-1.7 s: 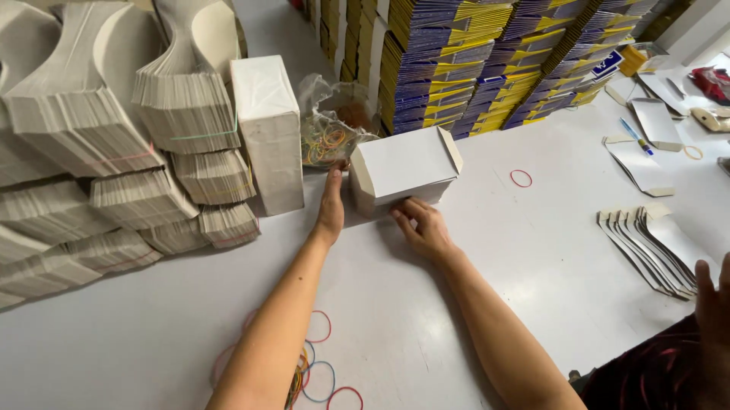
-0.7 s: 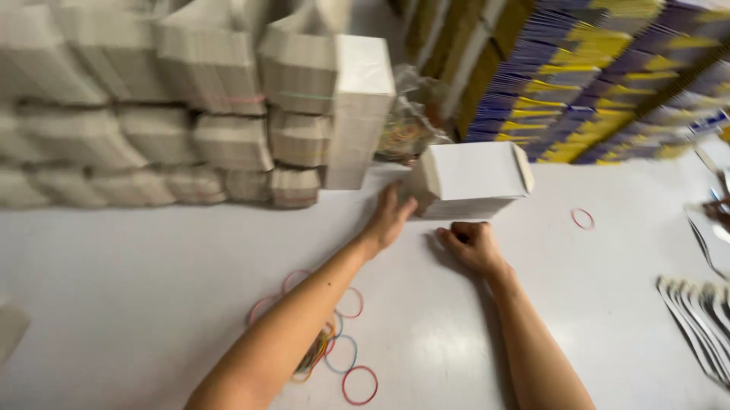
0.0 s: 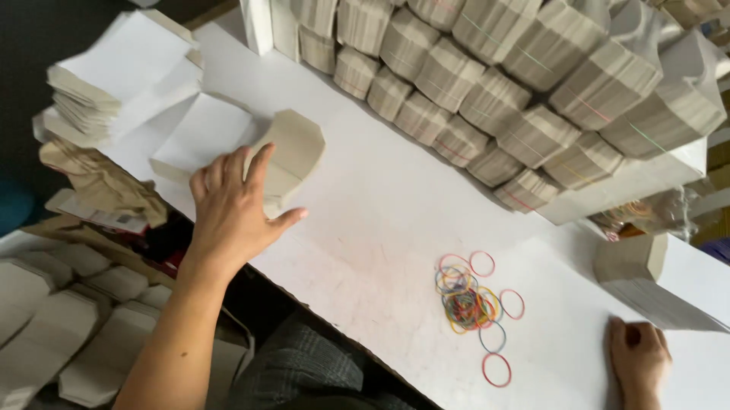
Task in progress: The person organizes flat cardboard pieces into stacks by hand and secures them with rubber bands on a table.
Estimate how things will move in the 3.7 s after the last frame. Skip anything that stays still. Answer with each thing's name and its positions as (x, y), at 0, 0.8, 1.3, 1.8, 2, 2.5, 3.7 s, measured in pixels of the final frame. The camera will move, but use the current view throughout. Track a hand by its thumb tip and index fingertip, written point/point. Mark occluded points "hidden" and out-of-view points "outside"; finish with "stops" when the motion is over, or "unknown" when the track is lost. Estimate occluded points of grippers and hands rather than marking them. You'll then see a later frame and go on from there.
bundle of flat cardboard pieces: (285, 157) (387, 252) (444, 339) (421, 326) (429, 370) (425, 361) (404, 295)
green rubber band: hidden (382, 250) (459, 320) (467, 325) (540, 340) hidden (628, 330)
left hand: (305, 211)/(278, 152) (346, 282)/(375, 225) (427, 349)/(443, 313) (419, 326)/(436, 294) (413, 366)/(444, 331) (405, 355)/(433, 324) (339, 223)/(339, 180)
right hand: (617, 321)/(626, 337) (445, 355)/(453, 336) (456, 331)/(464, 322) (477, 353)/(487, 341) (530, 352)/(528, 349) (502, 306)/(489, 313) (556, 394)/(626, 400)

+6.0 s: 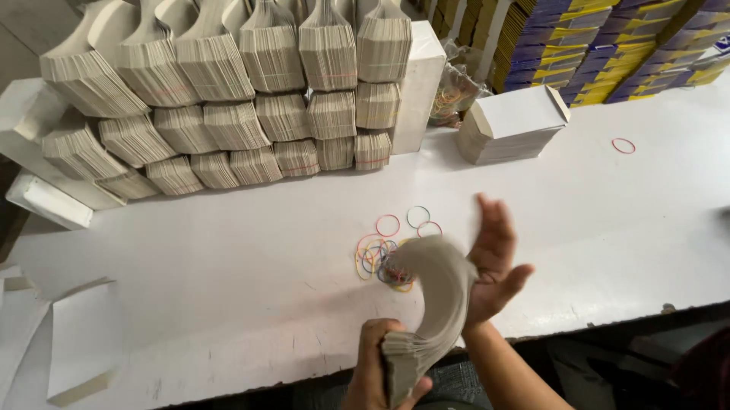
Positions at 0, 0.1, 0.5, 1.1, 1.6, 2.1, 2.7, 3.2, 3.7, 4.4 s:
bundle of flat cardboard pieces: hidden (407, 282) (407, 304) (303, 311) (320, 344) (314, 310) (315, 327) (317, 324) (314, 314) (317, 312)
green rubber band: (417, 216) (417, 216) (417, 216) (417, 216) (417, 216) (417, 216) (417, 216) (417, 216) (402, 199) hidden
pile of colored rubber bands: (386, 260) (386, 260) (386, 260) (386, 260) (386, 260) (386, 260) (378, 260) (388, 263) (417, 220) (419, 213)
right hand: (531, 270)/(496, 205) (527, 268)/(496, 204) (469, 278)/(411, 231) (352, 345)/(361, 271) (359, 332)/(353, 279) (353, 310)/(363, 270) (379, 254)/(357, 253) (360, 318)/(346, 295) (376, 258)/(383, 222) (430, 241)/(428, 226)

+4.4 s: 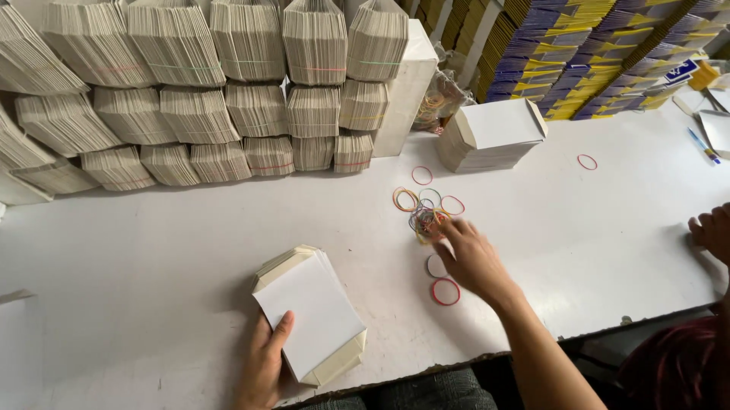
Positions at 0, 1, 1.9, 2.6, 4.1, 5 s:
bundle of flat cardboard pieces: (310, 315) (313, 309) (310, 308) (313, 315) (378, 293) (378, 293)
small tangle of broken rubber bands: hidden hidden (456, 224) (438, 232) (461, 278) (461, 278)
left hand: (288, 313)/(286, 295) (280, 304)/(285, 299) (279, 314)/(281, 302) (284, 311)/(284, 293) (318, 316)/(317, 285) (322, 316)/(323, 286)
right hand: (436, 250)/(435, 234) (422, 205)/(425, 202) (460, 227)/(459, 229) (440, 231)/(433, 231) (417, 222)/(412, 218) (435, 197)/(435, 197)

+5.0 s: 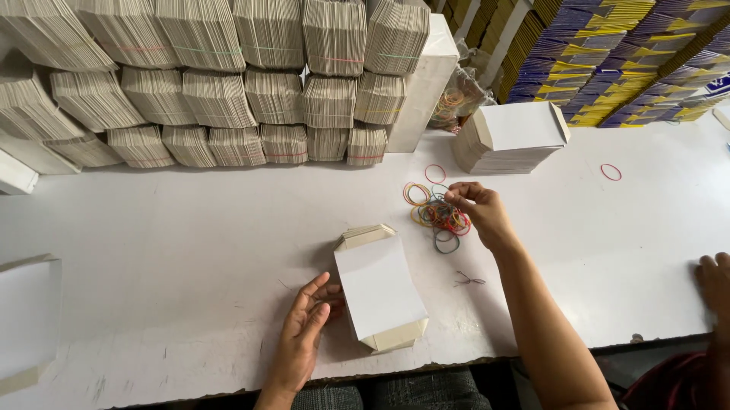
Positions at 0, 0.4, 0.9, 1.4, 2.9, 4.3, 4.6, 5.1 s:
thin stack of white cardboard pieces: hidden hidden hidden hidden (329, 305) (355, 320) (358, 320) (311, 316)
left hand: (327, 305)/(330, 276) (326, 305)/(330, 277) (326, 303)/(331, 275) (328, 306)/(332, 278) (301, 318)/(351, 271) (348, 335)/(354, 288) (344, 336)/(350, 296) (296, 342)/(317, 269)
right hand: (449, 196)/(449, 195) (453, 193)/(451, 198) (457, 194)/(455, 189) (474, 226)/(472, 216) (343, 384)/(316, 313) (345, 382)/(351, 274) (349, 379)/(362, 270) (342, 392)/(354, 359)

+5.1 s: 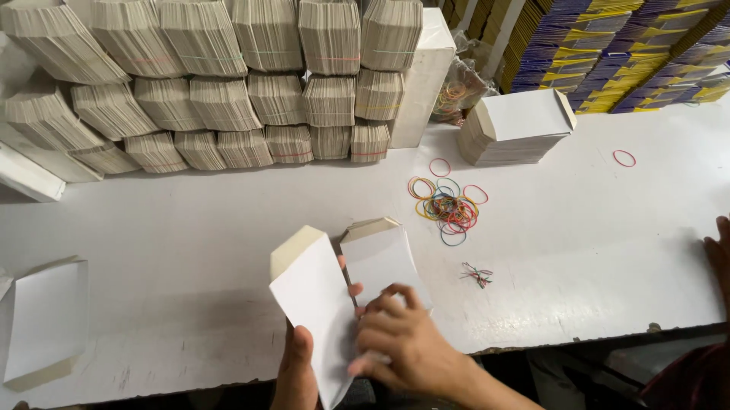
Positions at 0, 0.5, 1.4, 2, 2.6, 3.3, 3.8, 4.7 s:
thin stack of white cardboard pieces: (317, 307) (354, 327) (300, 317) (390, 343) (318, 311) (302, 324) (384, 342) (309, 317)
left hand: (301, 331)/(324, 263) (349, 363)/(350, 286) (272, 309)/(311, 283) (383, 382)/(394, 319) (318, 336)/(323, 276) (280, 315)/(313, 288) (382, 374)/(395, 316) (292, 318)/(323, 292)
right hand: (351, 381)/(361, 349) (372, 336)/(370, 329) (386, 363)/(405, 344) (388, 298)/(399, 267) (362, 406)/(347, 395) (377, 369)/(389, 349) (381, 297)/(394, 261) (386, 351)/(397, 337)

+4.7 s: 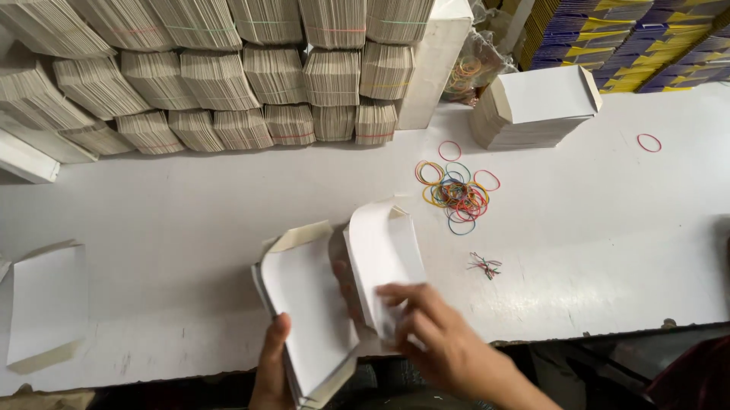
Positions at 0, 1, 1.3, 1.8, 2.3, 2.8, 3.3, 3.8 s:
thin stack of white cardboard pieces: (308, 313) (291, 312) (297, 316) (390, 341) (308, 317) (301, 317) (380, 341) (312, 319)
left hand: (290, 317)/(323, 286) (277, 325)/(307, 269) (289, 321)/(302, 281) (386, 383)/(408, 320) (315, 333)/(319, 269) (269, 321)/(317, 274) (376, 389)/(397, 330) (303, 330)/(320, 267)
right hand: (388, 350)/(399, 336) (378, 392)/(374, 350) (400, 350)/(411, 334) (388, 274)/(400, 243) outside/(353, 393) (395, 355)/(414, 337) (389, 286)/(405, 262) outside/(367, 372)

